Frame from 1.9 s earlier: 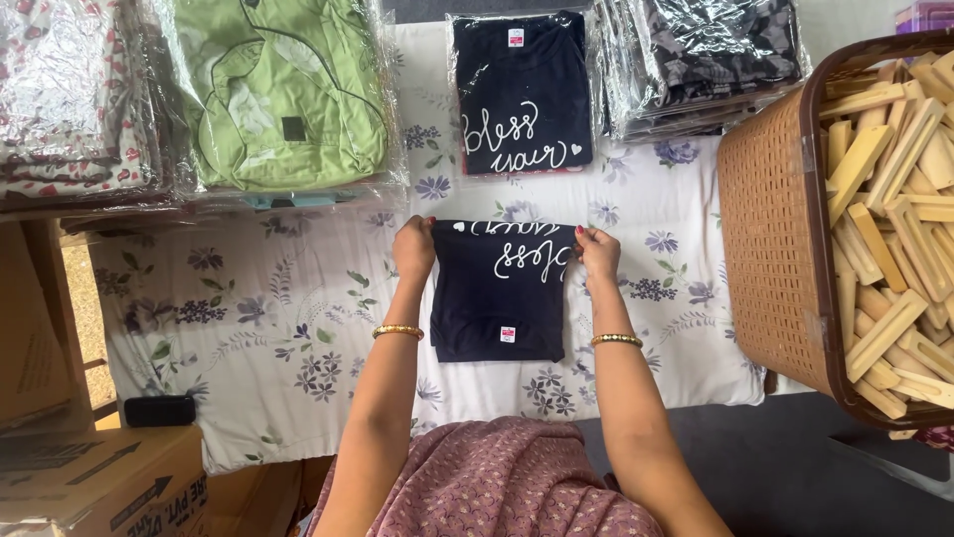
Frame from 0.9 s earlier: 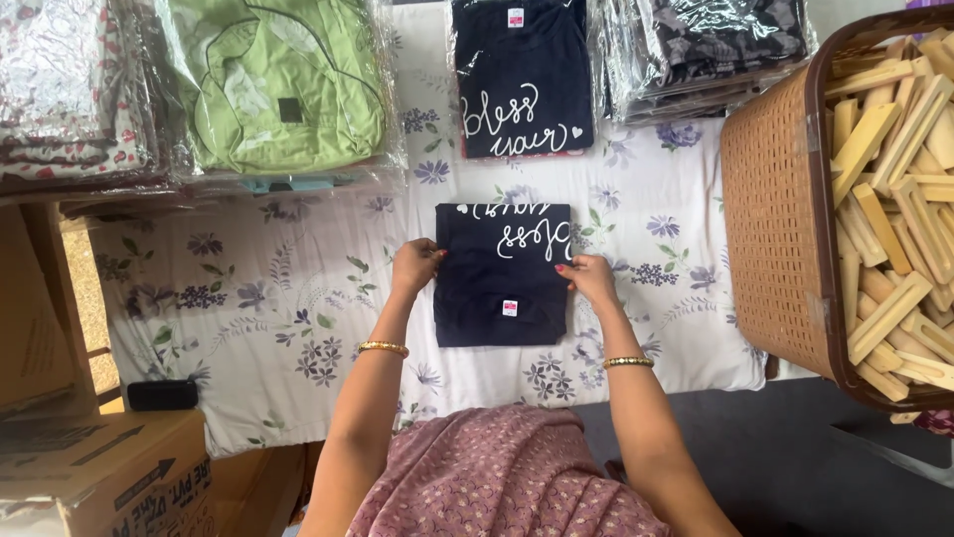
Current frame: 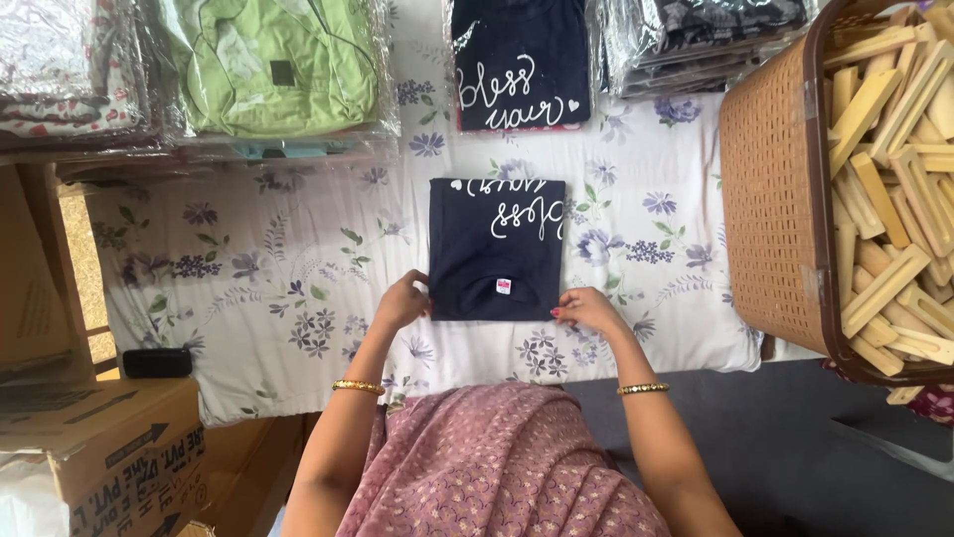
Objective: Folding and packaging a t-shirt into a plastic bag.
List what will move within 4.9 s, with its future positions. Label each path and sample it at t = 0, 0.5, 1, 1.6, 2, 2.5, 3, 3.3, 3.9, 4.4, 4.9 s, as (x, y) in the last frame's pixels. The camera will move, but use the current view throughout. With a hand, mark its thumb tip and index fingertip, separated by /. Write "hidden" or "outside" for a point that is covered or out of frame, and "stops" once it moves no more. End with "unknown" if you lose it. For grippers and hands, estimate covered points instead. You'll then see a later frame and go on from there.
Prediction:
navy t-shirt with white lettering: (496, 249) (494, 244) (493, 244) (495, 224) (498, 226) (503, 224) (503, 224) (503, 224) (502, 222) (502, 224) (503, 230)
left hand: (432, 291)/(426, 274) (438, 185)/(421, 173) (439, 183)/(431, 165) (440, 282)/(444, 264) (439, 292)/(437, 287) (446, 299)/(443, 289) (445, 302)/(442, 290) (443, 298)/(445, 292) (437, 294)/(435, 290) (440, 268)/(432, 273) (450, 273)/(447, 270)
right hand: (555, 301)/(559, 300) (553, 191)/(561, 179) (548, 187)/(554, 171) (545, 286)/(542, 279) (552, 292)/(559, 287) (551, 297)/(555, 285) (557, 292)/(556, 284) (553, 293)/(554, 287) (566, 289)/(567, 285) (566, 263)/(572, 266) (553, 276)/(561, 272)

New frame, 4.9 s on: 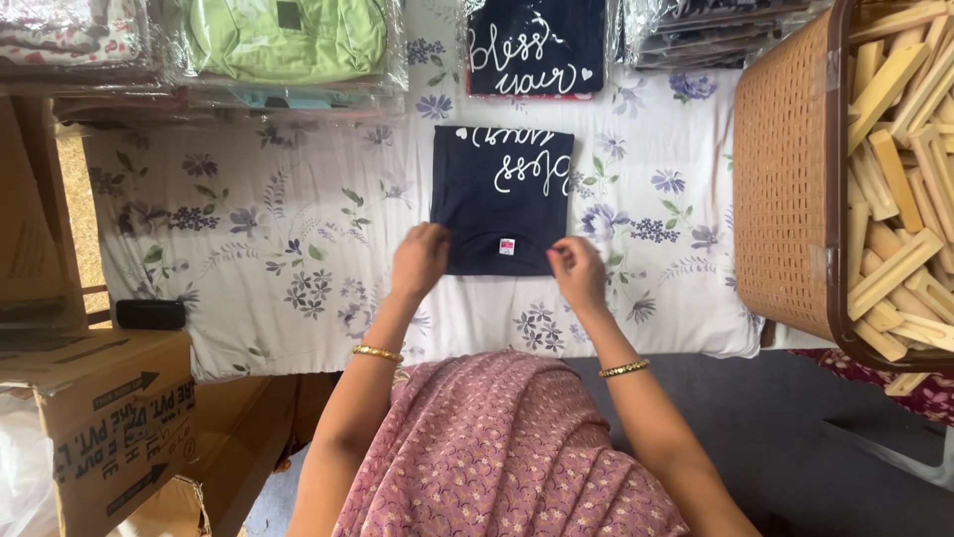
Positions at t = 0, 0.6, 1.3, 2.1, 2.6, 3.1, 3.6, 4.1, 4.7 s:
left hand: (444, 240)/(441, 238) (496, 189)/(504, 166) (484, 171)/(475, 125) (485, 271)/(500, 259) (479, 265)/(498, 252) (481, 269)/(492, 240) (430, 267)/(423, 238) outside (142, 416)/(63, 399)
right hand: (547, 253)/(556, 250) (506, 207)/(508, 176) (509, 175)/(522, 133) (520, 274)/(516, 254) (535, 268)/(523, 256) (516, 277)/(517, 236) (518, 257)/(519, 228) (521, 237)/(521, 214) (510, 233)/(501, 212)

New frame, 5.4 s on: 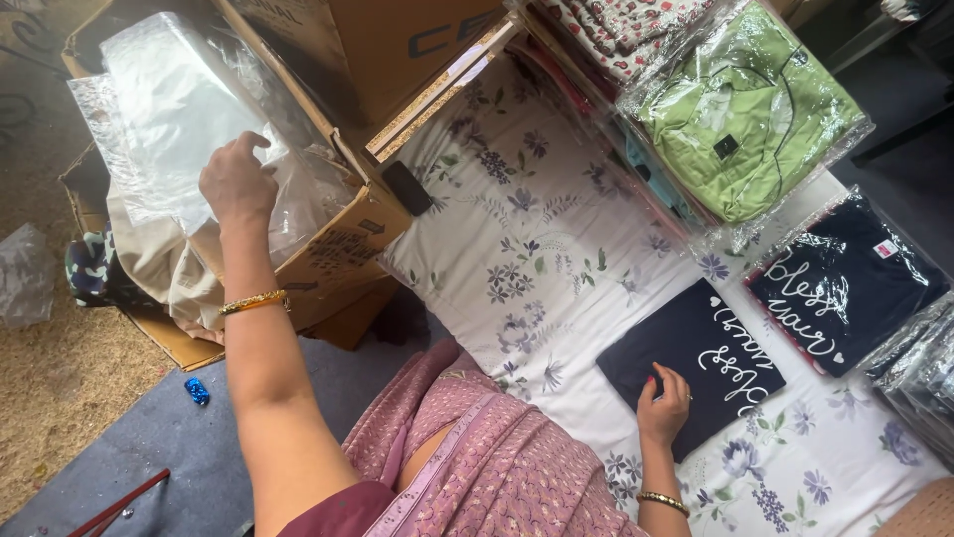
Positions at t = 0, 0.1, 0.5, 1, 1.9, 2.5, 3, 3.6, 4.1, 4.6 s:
navy t-shirt with white lettering: (692, 370) (692, 370) (692, 370) (692, 370) (692, 370) (692, 370) (692, 370) (692, 370) (692, 370) (716, 405)
clear plastic bag: hidden hidden hidden (216, 137) (448, 241) (565, 305) (568, 288) (543, 299) (528, 269) (545, 275)
left hand: (271, 170)/(267, 148) (279, 168)/(262, 139) (201, 130)/(167, 132) (299, 218)/(317, 179) (589, 316)/(607, 320) (569, 418)/(589, 436) (565, 334)/(553, 319) (563, 335)/(566, 328) (584, 337)/(601, 298) (610, 379)/(635, 357)
right hand: (652, 379)/(655, 365) (653, 379)/(656, 364) (652, 379)/(653, 365) (658, 386)/(657, 374) (628, 363)/(629, 351) (572, 366)/(604, 327) (562, 373)/(594, 329) (607, 363)/(620, 319) (674, 411)/(710, 409) (680, 434)/(693, 430)

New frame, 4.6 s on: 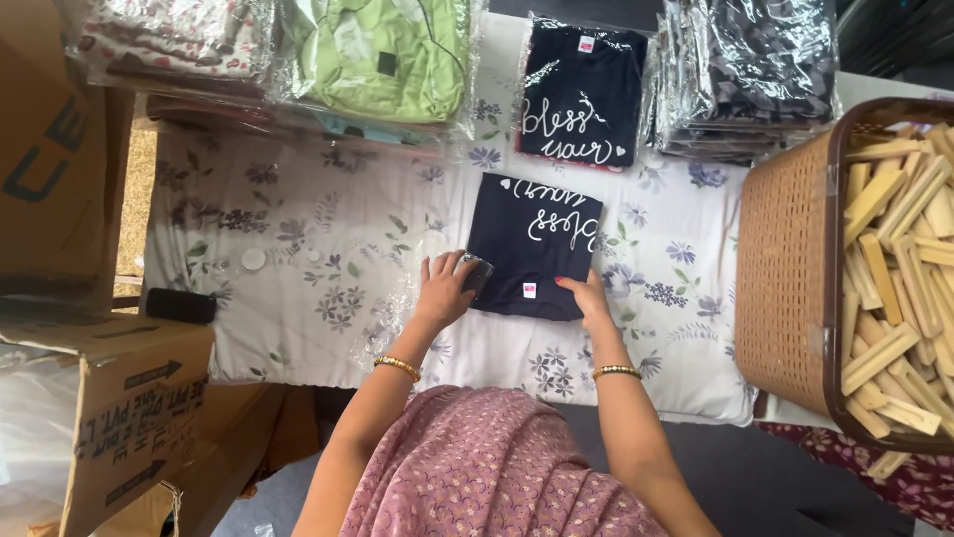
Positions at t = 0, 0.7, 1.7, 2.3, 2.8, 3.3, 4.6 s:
navy t-shirt with white lettering: (534, 248) (563, 264) (562, 252) (472, 312) (485, 330) (457, 305) (460, 301)
clear plastic bag: (355, 268) (355, 268) (325, 268) (346, 239) (340, 261) (374, 254) (376, 256)
left hand: (473, 294)/(474, 261) (529, 304)/(502, 272) (413, 311)/(411, 295) (457, 282)/(452, 269) (434, 287)/(453, 282) (456, 292)/(474, 282) (470, 350)/(482, 337)
right hand: (560, 279)/(569, 266) (589, 287)/(601, 259) (568, 281)/(576, 248) (539, 330)/(504, 300) (539, 342)/(502, 309) (481, 337)/(473, 294) (488, 319)/(484, 296)

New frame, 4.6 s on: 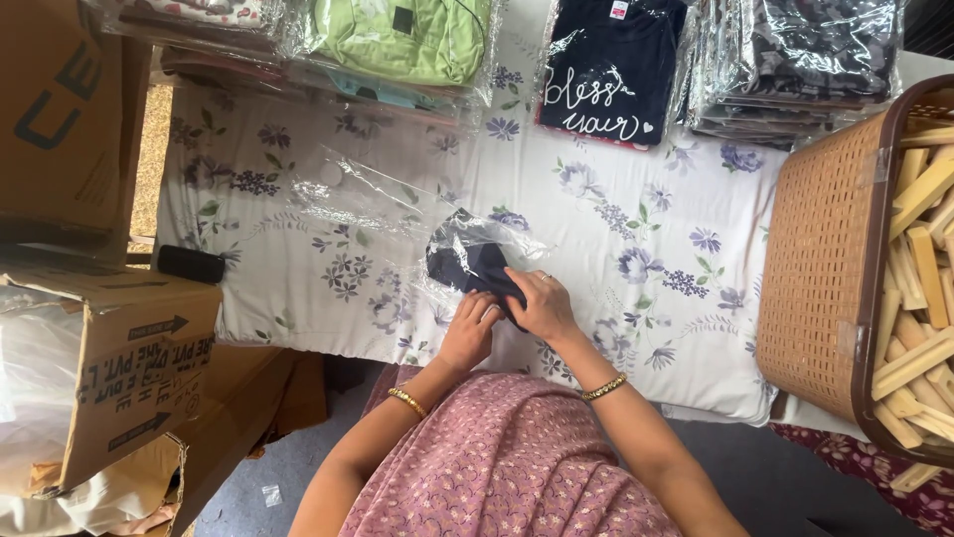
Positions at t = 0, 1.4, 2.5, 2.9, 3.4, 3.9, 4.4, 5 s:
navy t-shirt with white lettering: (483, 270) (502, 279) (503, 272) (499, 268) (494, 265) (508, 266) (490, 257) (478, 257)
left hand: (488, 325)/(502, 312) (481, 269)/(483, 247) (492, 262)/(522, 220) (501, 268)/(526, 246) (485, 341)/(520, 322) (511, 331)/(538, 316) (529, 290)/(526, 275) (453, 269)/(467, 238)
right hand: (510, 295)/(507, 270) (484, 273)/(476, 253) (498, 256)/(489, 224) (484, 256)/(470, 222) (548, 273)/(563, 248) (567, 255)/(580, 234) (533, 312)/(536, 278) (529, 291)/(518, 274)

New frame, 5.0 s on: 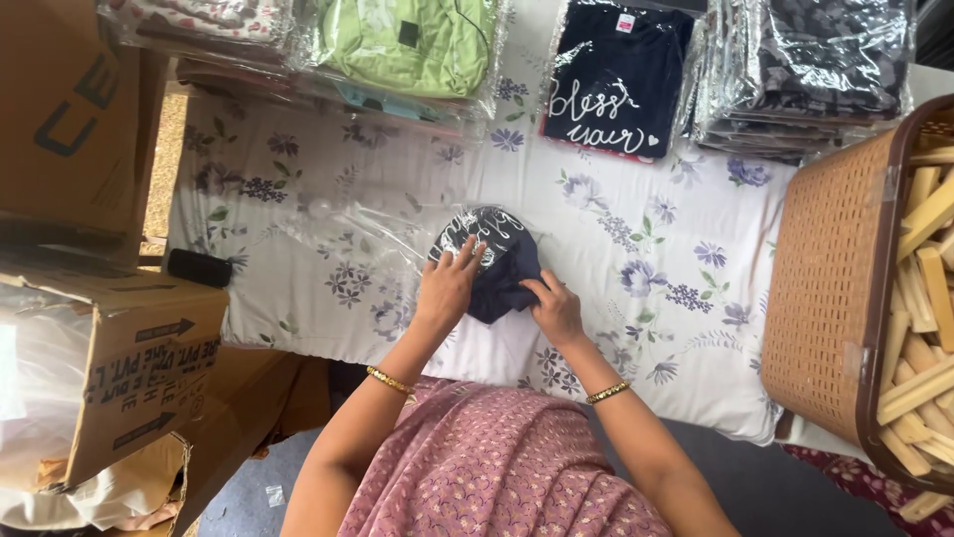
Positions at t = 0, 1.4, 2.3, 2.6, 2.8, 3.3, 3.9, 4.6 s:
navy t-shirt with white lettering: (486, 264) (444, 255) (412, 262) (420, 266) (417, 264) (454, 266) (444, 257) (439, 240)
clear plastic bag: (400, 231) (377, 212) (371, 217) (386, 230) (385, 226) (403, 235) (404, 245) (411, 236)
left hand: (461, 276)/(475, 246) (460, 296)/(487, 249) (460, 297)/(483, 238) (461, 297)/(483, 240) (469, 304)/(495, 244) (474, 297)/(498, 247) (482, 295)/(499, 242) (493, 295)/(506, 242)
right hand: (536, 299)/(525, 281) (485, 284)/(477, 268) (462, 284)/(460, 276) (473, 298)/(463, 281) (462, 299)/(454, 269) (497, 286)/(490, 270) (426, 259)/(421, 217) (427, 233)/(431, 191)

